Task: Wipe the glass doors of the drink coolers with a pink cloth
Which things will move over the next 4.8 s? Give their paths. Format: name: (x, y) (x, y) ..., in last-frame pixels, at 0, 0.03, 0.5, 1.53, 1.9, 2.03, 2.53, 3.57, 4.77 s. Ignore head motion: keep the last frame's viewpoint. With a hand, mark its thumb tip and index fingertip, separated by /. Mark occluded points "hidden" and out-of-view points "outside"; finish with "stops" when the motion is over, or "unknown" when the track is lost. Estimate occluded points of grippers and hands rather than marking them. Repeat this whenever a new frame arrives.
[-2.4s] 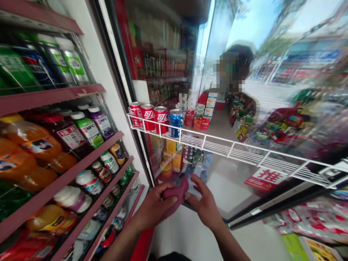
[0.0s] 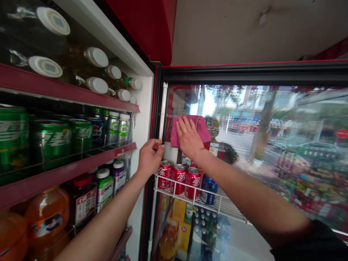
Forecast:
pink cloth: (190, 130) (189, 131) (177, 143) (182, 104) (188, 114) (207, 113) (187, 118) (257, 122) outside
left hand: (165, 145)/(161, 141) (165, 146)/(161, 142) (163, 152)/(159, 147) (162, 149)/(158, 146) (164, 147)/(158, 136) (165, 148)/(161, 136) (170, 147)/(162, 133) unknown
right hand: (178, 137)/(175, 123) (177, 137)/(174, 123) (166, 154)/(161, 138) (166, 116)/(170, 97) (176, 124)/(176, 106) (191, 123)/(194, 104) (172, 129)/(177, 109) (234, 134)/(246, 111) (324, 129)/outside

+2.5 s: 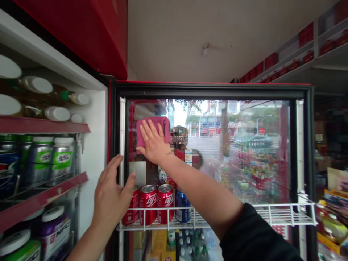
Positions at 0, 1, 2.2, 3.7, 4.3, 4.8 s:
pink cloth: (153, 133) (214, 130) (275, 125) (276, 143) (265, 156) (243, 156)
right hand: (137, 147)/(140, 125) (198, 143)/(205, 122) (255, 130)/(268, 114) (256, 148)/(264, 132) (256, 167)/(253, 150) (240, 174)/(235, 154)

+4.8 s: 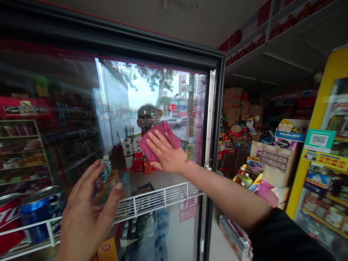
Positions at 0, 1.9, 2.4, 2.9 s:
pink cloth: (159, 142) (146, 144) (179, 145) (91, 150)
left hand: (119, 186)/(107, 165) (111, 198)/(105, 175) (56, 239)/(42, 211) (70, 231)/(57, 207)
right hand: (152, 163)/(148, 141) (129, 160)/(131, 138) (164, 160)/(162, 140) (89, 175)/(66, 155)

